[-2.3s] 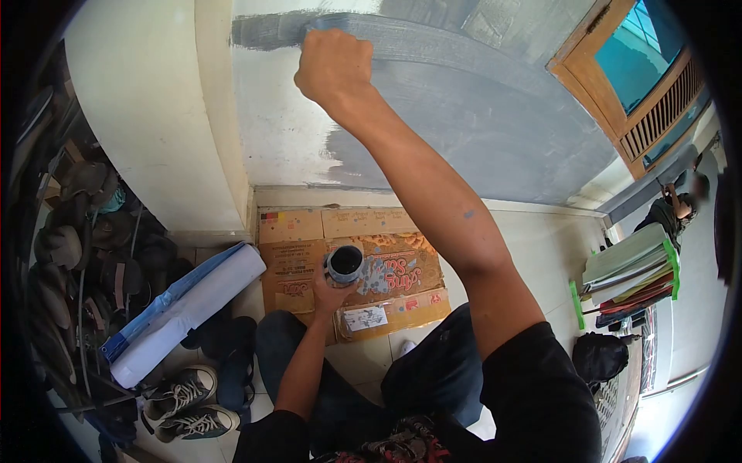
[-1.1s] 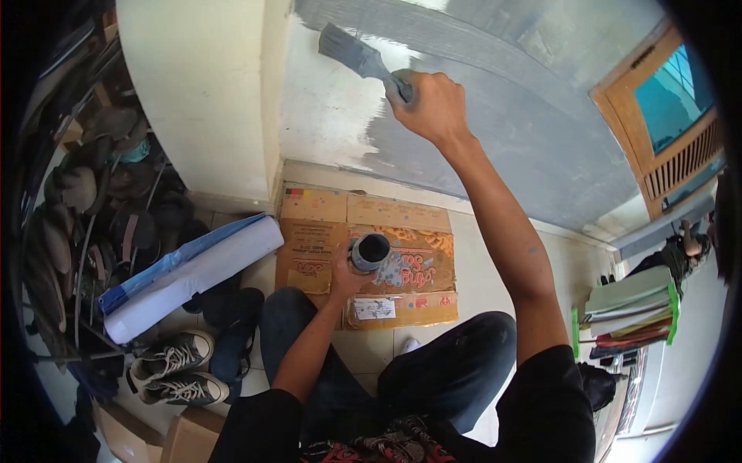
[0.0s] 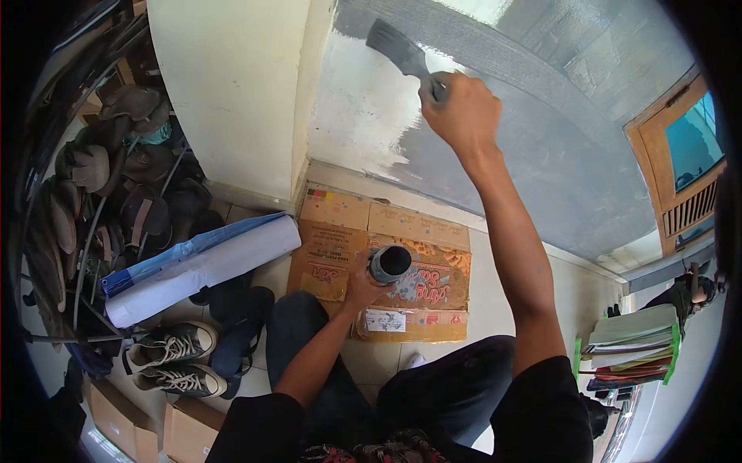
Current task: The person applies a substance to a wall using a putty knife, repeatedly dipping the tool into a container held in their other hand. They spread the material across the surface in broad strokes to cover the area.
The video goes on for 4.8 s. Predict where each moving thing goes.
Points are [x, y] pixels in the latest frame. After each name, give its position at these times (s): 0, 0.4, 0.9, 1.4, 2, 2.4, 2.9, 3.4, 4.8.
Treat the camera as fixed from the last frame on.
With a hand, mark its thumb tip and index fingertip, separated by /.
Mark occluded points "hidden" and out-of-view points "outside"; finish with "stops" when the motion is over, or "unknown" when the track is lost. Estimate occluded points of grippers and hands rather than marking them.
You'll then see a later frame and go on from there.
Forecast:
gray paint-covered brush: [415, 63] [423, 68] [440, 64] [459, 81] [498, 109] [392, 82] [402, 84] [392, 79] [471, 106]
right hand: [424, 88]/[432, 89] [435, 92]/[444, 94] [453, 88]/[464, 94] [468, 107]/[477, 109] [510, 131]/[513, 132] [406, 103]/[414, 105] [416, 106]/[425, 109] [402, 102]/[409, 103] [486, 132]/[490, 130]

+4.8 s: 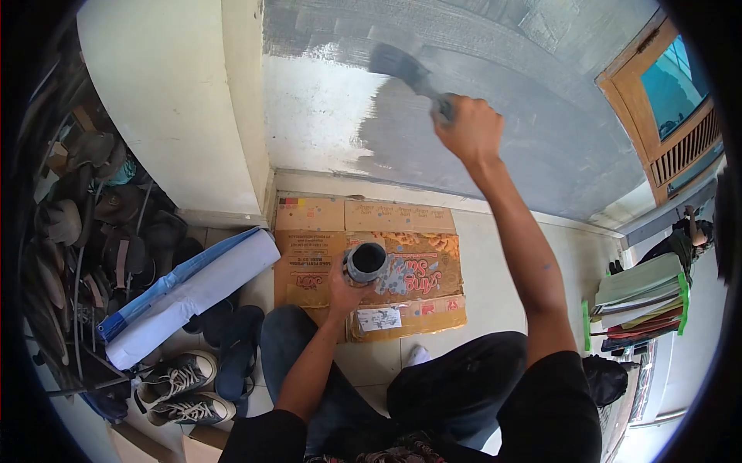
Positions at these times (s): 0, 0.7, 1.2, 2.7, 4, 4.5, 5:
gray paint-covered brush: [421, 83] [463, 122] [430, 153] [301, 68] [423, 100] [299, 88] [388, 99]
small can of gray paint: [365, 262] [366, 260] [368, 261] [341, 217] stops
left hand: [376, 280]/[355, 252] [378, 280]/[357, 253] [376, 280]/[355, 253] [354, 234]/[330, 207] stops
right hand: [441, 107]/[446, 104] [478, 139]/[483, 132] [481, 171]/[475, 176] [306, 95]/[308, 85] [429, 130]/[430, 120] [305, 118]/[307, 103] [400, 124]/[400, 119]

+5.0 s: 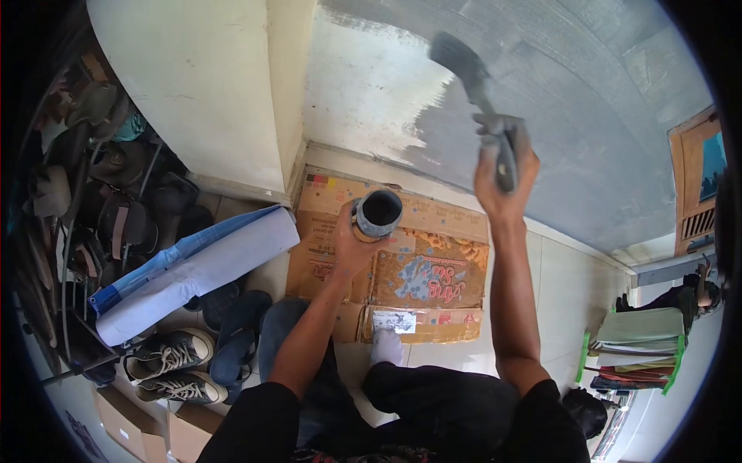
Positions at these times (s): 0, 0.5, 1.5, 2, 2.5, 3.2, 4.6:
gray paint-covered brush: [481, 97] [411, 87] [427, 43] [526, 92] [414, 4] [546, 82] outside
right hand: [490, 134]/[489, 126] [418, 135]/[421, 118] [440, 86]/[442, 76] [530, 127]/[532, 118] [423, 43]/[424, 33] [566, 126]/[552, 110] [492, 28]/[487, 12]

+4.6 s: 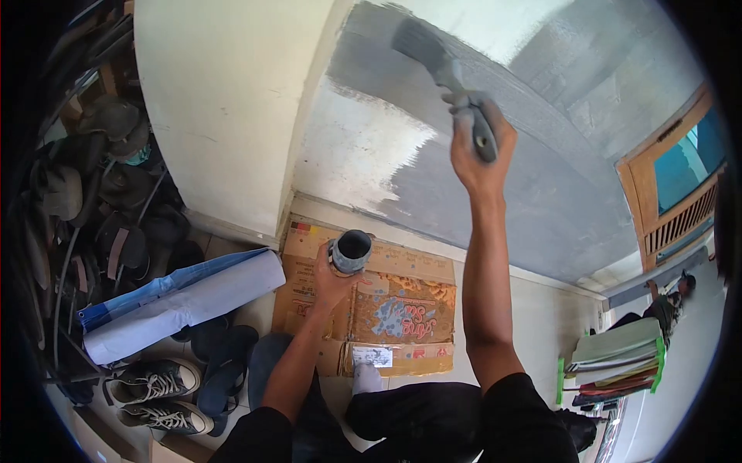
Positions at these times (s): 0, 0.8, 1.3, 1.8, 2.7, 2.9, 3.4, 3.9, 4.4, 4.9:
gray paint-covered brush: [454, 83] [454, 74] [560, 159] [486, 88] [396, 128] [464, 171] [377, 150] [451, 198] [377, 137] [360, 148]
small can of gray paint: [350, 251] [340, 248] [348, 249] [332, 242] [333, 244] [338, 247] [343, 252] [350, 251] [352, 252] [360, 260]
left hand: [363, 271]/[340, 244] [353, 269]/[331, 241] [360, 270]/[340, 241] [346, 263]/[323, 232] [349, 264]/[327, 236] [351, 266]/[330, 240] [354, 270]/[332, 241] [362, 270]/[339, 240] [361, 274]/[339, 243] [368, 279]/[351, 250]
right hand: [458, 114]/[456, 102] [454, 104]/[455, 90] [571, 183]/[560, 174] [477, 115]/[482, 99] [389, 168]/[395, 150] [459, 202]/[461, 189] [378, 181]/[381, 171] [450, 224]/[448, 214] [372, 167]/[378, 156] [354, 175]/[360, 162]

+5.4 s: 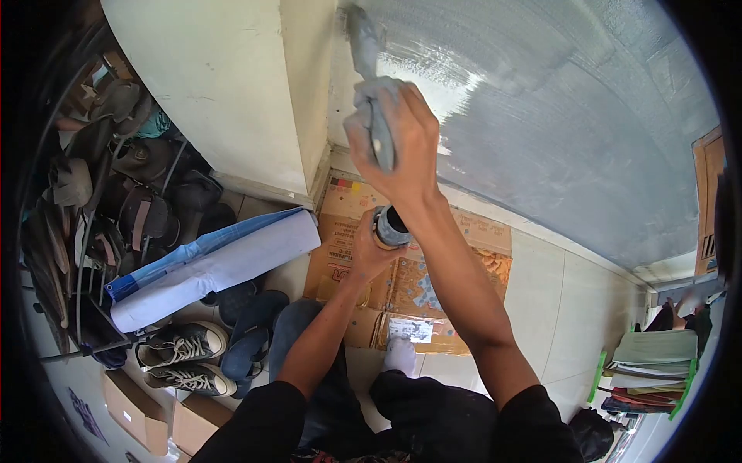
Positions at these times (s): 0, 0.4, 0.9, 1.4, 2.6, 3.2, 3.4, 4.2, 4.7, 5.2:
gray paint-covered brush: [369, 76] [376, 86] [371, 72] [420, 91] [481, 151] [477, 149] [498, 134] [434, 121] [434, 157] [486, 155]
small can of gray paint: [391, 228] [394, 225] [391, 222] [391, 217] [392, 215] [395, 219] [391, 216] [386, 214] [406, 231] [391, 215]
right hand: [371, 118]/[369, 99] [379, 120]/[374, 106] [377, 115]/[371, 99] [413, 124]/[409, 111] [471, 187]/[475, 175] [478, 178]/[476, 170] [493, 170]/[492, 160] [430, 158]/[432, 145] [423, 195]/[430, 180] [478, 184]/[482, 175]

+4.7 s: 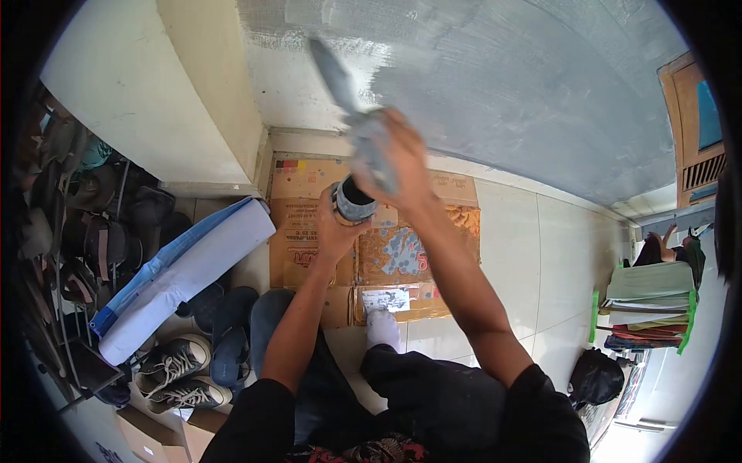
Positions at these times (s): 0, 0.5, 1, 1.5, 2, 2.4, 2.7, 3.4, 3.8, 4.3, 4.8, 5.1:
gray paint-covered brush: [352, 111] [416, 100] [329, 89] [475, 162] [416, 193] [403, 204] [385, 202] [380, 204] [380, 203] [403, 190] [409, 178] [408, 181]
small can of gray paint: [354, 199] [335, 185] [326, 186] [342, 191] [344, 194] [357, 203] [355, 205] [356, 204] [358, 203] [360, 202] stops
left hand: [370, 220]/[343, 186] [352, 207]/[322, 176] [345, 205]/[316, 176] [355, 211]/[326, 180] [359, 216]/[331, 182] [367, 225]/[337, 182] [370, 228]/[340, 184] [369, 227]/[341, 186] [369, 227]/[344, 186] [369, 224]/[345, 187] [366, 222]/[342, 186] [364, 219]/[341, 183]
right hand: [349, 155]/[351, 136] [414, 132]/[416, 123] [335, 135]/[330, 117] [534, 178]/[506, 182] [461, 190]/[446, 201] [416, 203]/[411, 195] [378, 210]/[380, 191] [372, 216]/[371, 191] [375, 207]/[380, 203] [412, 182]/[404, 181] [442, 166]/[419, 169] [435, 165]/[420, 167]

